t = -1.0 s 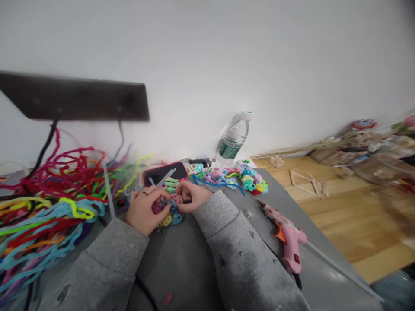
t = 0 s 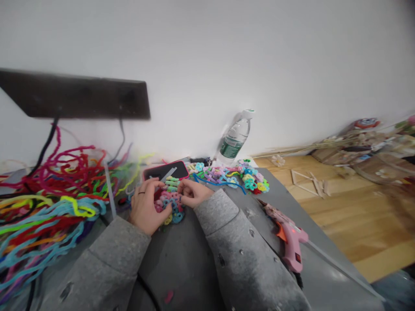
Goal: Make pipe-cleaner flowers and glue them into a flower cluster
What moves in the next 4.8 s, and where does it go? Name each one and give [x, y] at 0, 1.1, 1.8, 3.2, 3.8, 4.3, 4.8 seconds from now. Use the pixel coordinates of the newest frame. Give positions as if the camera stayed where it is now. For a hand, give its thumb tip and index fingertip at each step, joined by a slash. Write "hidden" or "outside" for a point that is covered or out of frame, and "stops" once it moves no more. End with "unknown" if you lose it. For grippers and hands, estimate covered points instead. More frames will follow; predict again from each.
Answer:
right hand: [181, 199]/[179, 194] [187, 190]/[182, 188] [185, 193]/[180, 193] stops

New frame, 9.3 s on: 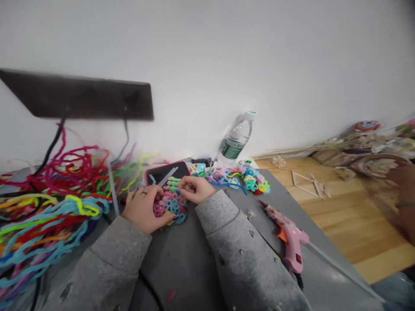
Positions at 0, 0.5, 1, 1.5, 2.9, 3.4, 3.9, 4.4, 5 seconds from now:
multicolored pipe-cleaner flower cluster: [172, 204] [174, 205] [174, 205] [176, 206] [178, 229] [179, 232] stops
pink hot glue gun: [290, 232] [290, 232] [290, 232] [290, 232] [294, 234] [316, 239] [233, 251] [223, 247] [225, 247]
left hand: [171, 213]/[162, 198] [170, 216]/[164, 198] [169, 215]/[171, 191] [164, 209]/[165, 182] [171, 213]/[173, 201] [171, 222]/[170, 220] [171, 225]/[168, 223] stops
right hand: [180, 192]/[181, 192] [187, 179]/[188, 179] [179, 184]/[182, 177] [190, 179]/[191, 176] [286, 245]/[293, 262] [293, 256]/[280, 251] [229, 271]/[219, 273] [215, 268]/[212, 274] [215, 267]/[215, 277]

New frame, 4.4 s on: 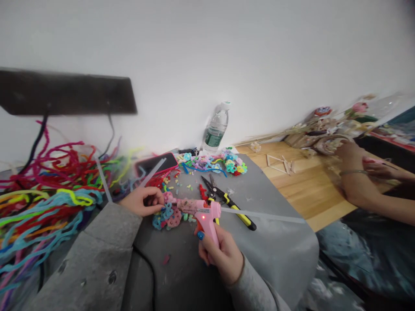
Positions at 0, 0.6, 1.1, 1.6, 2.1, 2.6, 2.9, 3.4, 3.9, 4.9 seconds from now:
pink hot glue gun: [204, 213] [205, 213] [207, 214] [208, 215] [220, 208] [266, 197] [277, 197] [276, 196] [274, 196] [264, 193]
right hand: [198, 230]/[198, 238] [199, 230]/[200, 240] [201, 232]/[200, 239] [202, 233]/[202, 241] [215, 227]/[209, 230] [261, 205]/[248, 203] [271, 200]/[260, 200] [271, 200]/[260, 198] [270, 199]/[259, 198] [261, 198]/[253, 204]

